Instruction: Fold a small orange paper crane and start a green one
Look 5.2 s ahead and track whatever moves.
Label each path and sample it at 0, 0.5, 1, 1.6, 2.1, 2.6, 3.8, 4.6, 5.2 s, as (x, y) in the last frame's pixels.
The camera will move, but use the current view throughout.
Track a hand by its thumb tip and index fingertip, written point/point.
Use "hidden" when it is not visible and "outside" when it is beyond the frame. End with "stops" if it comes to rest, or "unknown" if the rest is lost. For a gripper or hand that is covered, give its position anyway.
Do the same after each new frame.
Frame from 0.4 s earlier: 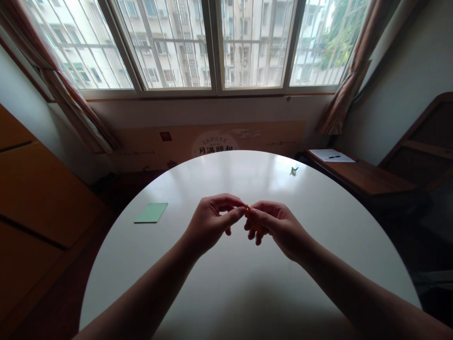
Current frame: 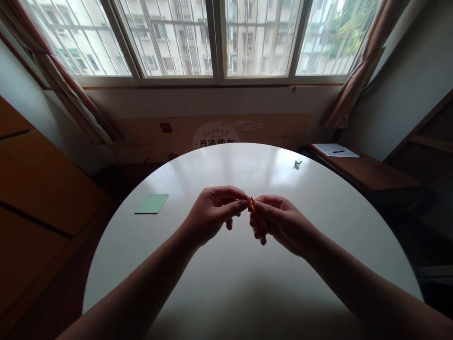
small orange paper crane: (253, 208) (252, 209) (253, 212) (253, 212) (253, 208) (251, 207) (251, 201) (248, 196) (249, 200)
left hand: (252, 204)/(250, 205) (250, 208)/(248, 207) (247, 211)/(247, 212) (247, 214)/(247, 213) (250, 208)/(249, 210) (250, 208)/(249, 211) (252, 202)/(250, 206) stops
right hand: (253, 204)/(250, 214) (251, 207)/(252, 218) (250, 210)/(252, 217) (249, 212)/(250, 217) (249, 214)/(253, 215) (245, 217)/(252, 213) (251, 204)/(251, 205) (250, 201)/(250, 208) (251, 205)/(253, 209)

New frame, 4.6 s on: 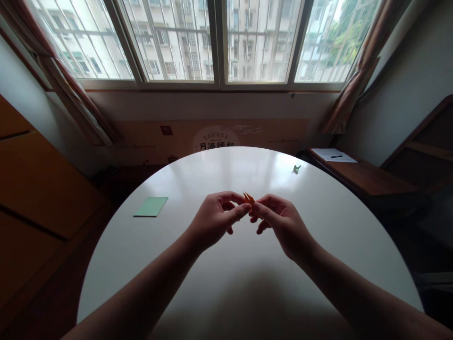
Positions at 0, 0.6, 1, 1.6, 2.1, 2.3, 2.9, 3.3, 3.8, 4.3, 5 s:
small orange paper crane: (249, 200) (250, 204) (253, 204) (251, 209) (250, 215) (248, 218) (249, 221) (253, 208) (251, 208) (253, 208) (251, 205)
left hand: (253, 206)/(250, 207) (253, 208)/(248, 210) (253, 210)/(254, 211) (250, 207)/(249, 208) (251, 209)/(249, 212) (249, 210)/(248, 214) (250, 208)/(248, 212) (252, 205)/(248, 209) (250, 208)/(251, 206) (250, 217)/(254, 208) (250, 212)/(257, 212)
right hand: (251, 205)/(251, 212) (252, 209)/(254, 213) (250, 213)/(261, 214) (246, 211)/(248, 215) (244, 216)/(246, 224) (242, 220)/(245, 228) (242, 222)/(246, 230) (250, 207)/(248, 216) (253, 203)/(248, 212) stops

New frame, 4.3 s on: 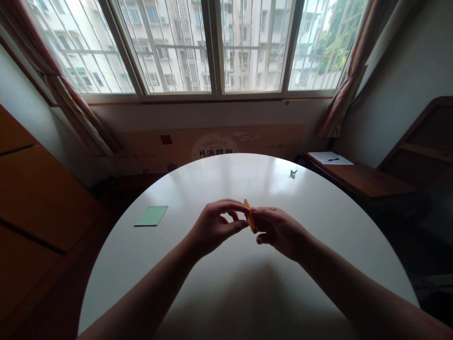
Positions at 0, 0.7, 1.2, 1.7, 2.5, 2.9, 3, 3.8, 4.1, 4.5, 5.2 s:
small orange paper crane: (249, 214) (247, 211) (248, 207) (249, 206) (249, 205) (250, 207) (250, 207) (248, 210) (246, 206) (239, 205) (248, 207)
left hand: (247, 223)/(250, 214) (246, 218)/(253, 218) (247, 215)/(248, 217) (246, 210)/(246, 208) (248, 209)/(246, 206) (249, 209)/(249, 210) (250, 210)/(249, 210) (243, 212)/(246, 210) (245, 208)/(245, 208) (240, 201)/(237, 205) (252, 209)/(249, 214)
right hand: (250, 210)/(247, 217) (248, 209)/(246, 219) (249, 210)/(245, 210) (248, 211)/(247, 211) (247, 212)/(244, 210) (247, 213)/(243, 212) (248, 212)/(244, 212) (246, 215)/(245, 212) (248, 211)/(247, 205) (245, 218)/(247, 202) (254, 216)/(254, 215)

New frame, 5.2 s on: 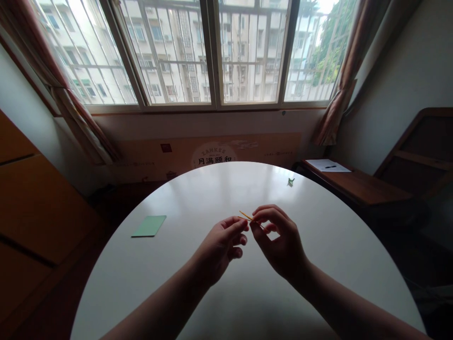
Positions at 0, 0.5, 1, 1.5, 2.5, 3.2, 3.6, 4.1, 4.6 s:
left hand: (251, 220)/(247, 224) (246, 217)/(247, 218) (245, 220)/(237, 220) (246, 225)/(247, 221) (247, 221)/(245, 217) (244, 223)/(248, 217) (246, 221)/(248, 215) (245, 220)/(247, 212) (244, 222)/(247, 211)
right hand: (253, 226)/(252, 225) (249, 231)/(245, 224) (247, 230)/(243, 228) (249, 225)/(246, 223) (245, 229)/(250, 220) (244, 230)/(251, 223) (243, 231)/(247, 223) (245, 225)/(247, 220) (244, 228)/(245, 219)

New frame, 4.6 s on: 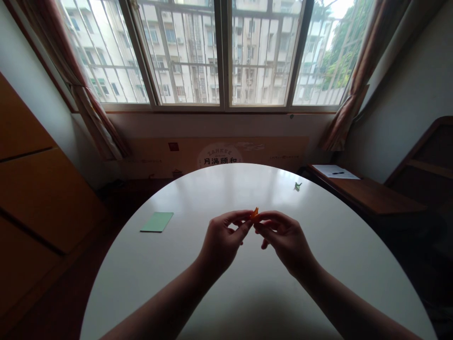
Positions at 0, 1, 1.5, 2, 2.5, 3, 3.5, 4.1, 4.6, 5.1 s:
left hand: (253, 223)/(256, 212) (254, 224)/(258, 216) (254, 222)/(254, 225) (260, 223)/(258, 222) (264, 227)/(259, 224) (260, 230)/(261, 228) (260, 230)/(257, 221) (259, 223)/(250, 215) (261, 223)/(256, 218) (254, 220)/(255, 224)
right hand: (253, 229)/(254, 220) (253, 227)/(252, 224) (259, 229)/(253, 222) (264, 223)/(268, 218) (262, 222)/(264, 216) (262, 224)/(265, 215) (259, 227)/(262, 209) (257, 231)/(260, 204) (257, 227)/(261, 204) (253, 228)/(253, 222)

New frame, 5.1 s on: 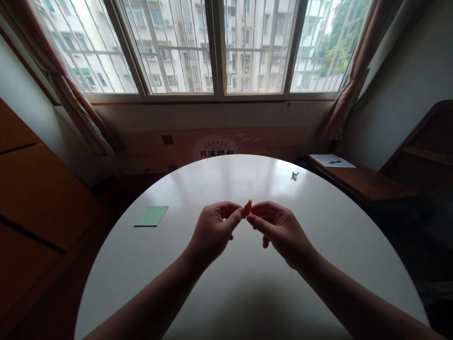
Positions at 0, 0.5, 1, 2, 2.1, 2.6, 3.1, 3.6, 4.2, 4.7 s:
left hand: (248, 210)/(249, 215) (252, 216)/(252, 223) (250, 219)/(249, 223) (244, 214)/(243, 220) stops
right hand: (247, 219)/(247, 213) (250, 218)/(249, 222) (247, 220)/(245, 222) (243, 214)/(240, 216) (243, 214)/(240, 217) (244, 216)/(240, 216) (243, 218)/(241, 217) (244, 214)/(241, 215) (244, 216)/(243, 215) (245, 216)/(245, 217)

